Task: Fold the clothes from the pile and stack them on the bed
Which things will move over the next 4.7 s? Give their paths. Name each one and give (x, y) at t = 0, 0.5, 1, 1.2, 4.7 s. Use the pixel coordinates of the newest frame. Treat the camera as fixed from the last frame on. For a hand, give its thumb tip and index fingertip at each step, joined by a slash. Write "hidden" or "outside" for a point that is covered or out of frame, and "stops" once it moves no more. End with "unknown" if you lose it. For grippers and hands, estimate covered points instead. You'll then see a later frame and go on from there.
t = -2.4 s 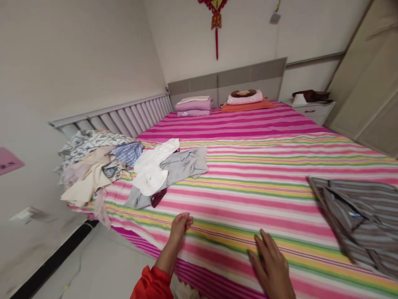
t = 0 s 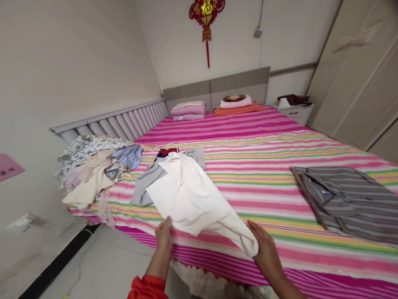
white ARMS T-shirt: (194, 199) (205, 200) (223, 202) (222, 205) (227, 146)
left hand: (170, 215)/(170, 219) (202, 182)/(200, 179) (250, 239)/(259, 234) (211, 216)/(210, 208) unknown
right hand: (247, 239)/(244, 226) (250, 240)/(245, 227) (255, 247)/(252, 237) (258, 245)/(254, 231) (308, 119)/(308, 116)

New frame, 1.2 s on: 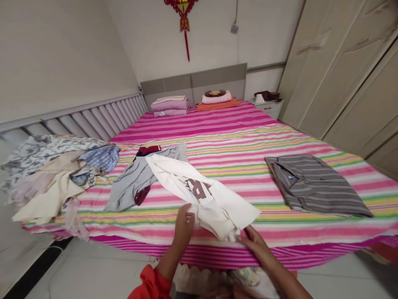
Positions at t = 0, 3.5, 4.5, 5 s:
white ARMS T-shirt: (205, 199) (205, 141) (198, 192) (191, 197)
right hand: (237, 233)/(234, 220) (275, 113)/(275, 111) (280, 206)/(286, 208) (272, 236)/(270, 236)

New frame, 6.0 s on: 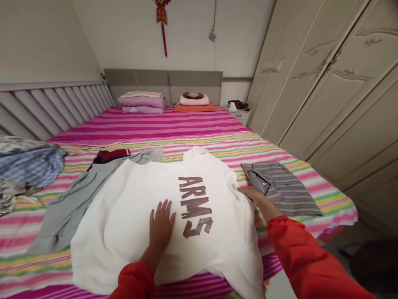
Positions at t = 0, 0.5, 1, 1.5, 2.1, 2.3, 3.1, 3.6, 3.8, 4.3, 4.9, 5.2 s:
white ARMS T-shirt: (168, 214) (172, 216) (171, 213) (171, 211) (174, 214) (172, 214) (168, 216) (165, 217) (165, 217) (160, 206) stops
right hand: (237, 187)/(240, 190) (213, 188)/(214, 181) (216, 187)/(219, 181) (216, 187)/(220, 181) (216, 187)/(220, 181) (216, 187)/(220, 181) (216, 187)/(220, 181) (216, 186)/(219, 180) (206, 197)/(205, 187) (219, 175)/(220, 169) (213, 179)/(215, 173) (208, 218)/(208, 204)

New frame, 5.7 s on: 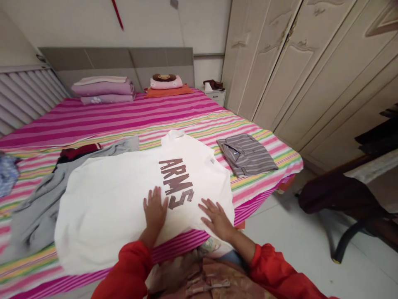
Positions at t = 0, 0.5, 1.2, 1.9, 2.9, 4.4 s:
white ARMS T-shirt: (143, 195) (155, 195) (152, 194) (154, 178) (144, 180) (150, 179)
left hand: (163, 198)/(158, 189) (123, 259)/(123, 258) unknown
right hand: (204, 217)/(199, 204) (227, 224)/(226, 222) (223, 214)/(219, 216) unknown

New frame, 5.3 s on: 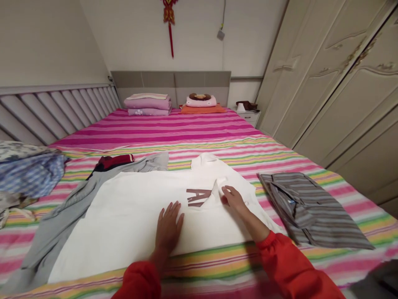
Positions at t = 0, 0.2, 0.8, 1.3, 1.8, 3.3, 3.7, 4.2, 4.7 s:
white ARMS T-shirt: (171, 212) (173, 210) (170, 214) (170, 215) (170, 219) (183, 220) stops
left hand: (179, 215)/(180, 205) (179, 215)/(180, 205) (179, 217)/(180, 205) (180, 216)/(181, 206) (180, 215)/(181, 206) (181, 215)/(182, 206) (176, 210)/(169, 203) (157, 202)/(158, 205) (102, 203)/(93, 196)
right hand: (223, 184)/(221, 187) (224, 174)/(215, 178) (207, 169)/(207, 159) (211, 162)/(210, 155) (221, 194)/(214, 189) (219, 205)/(220, 194) (220, 209)/(222, 199) stops

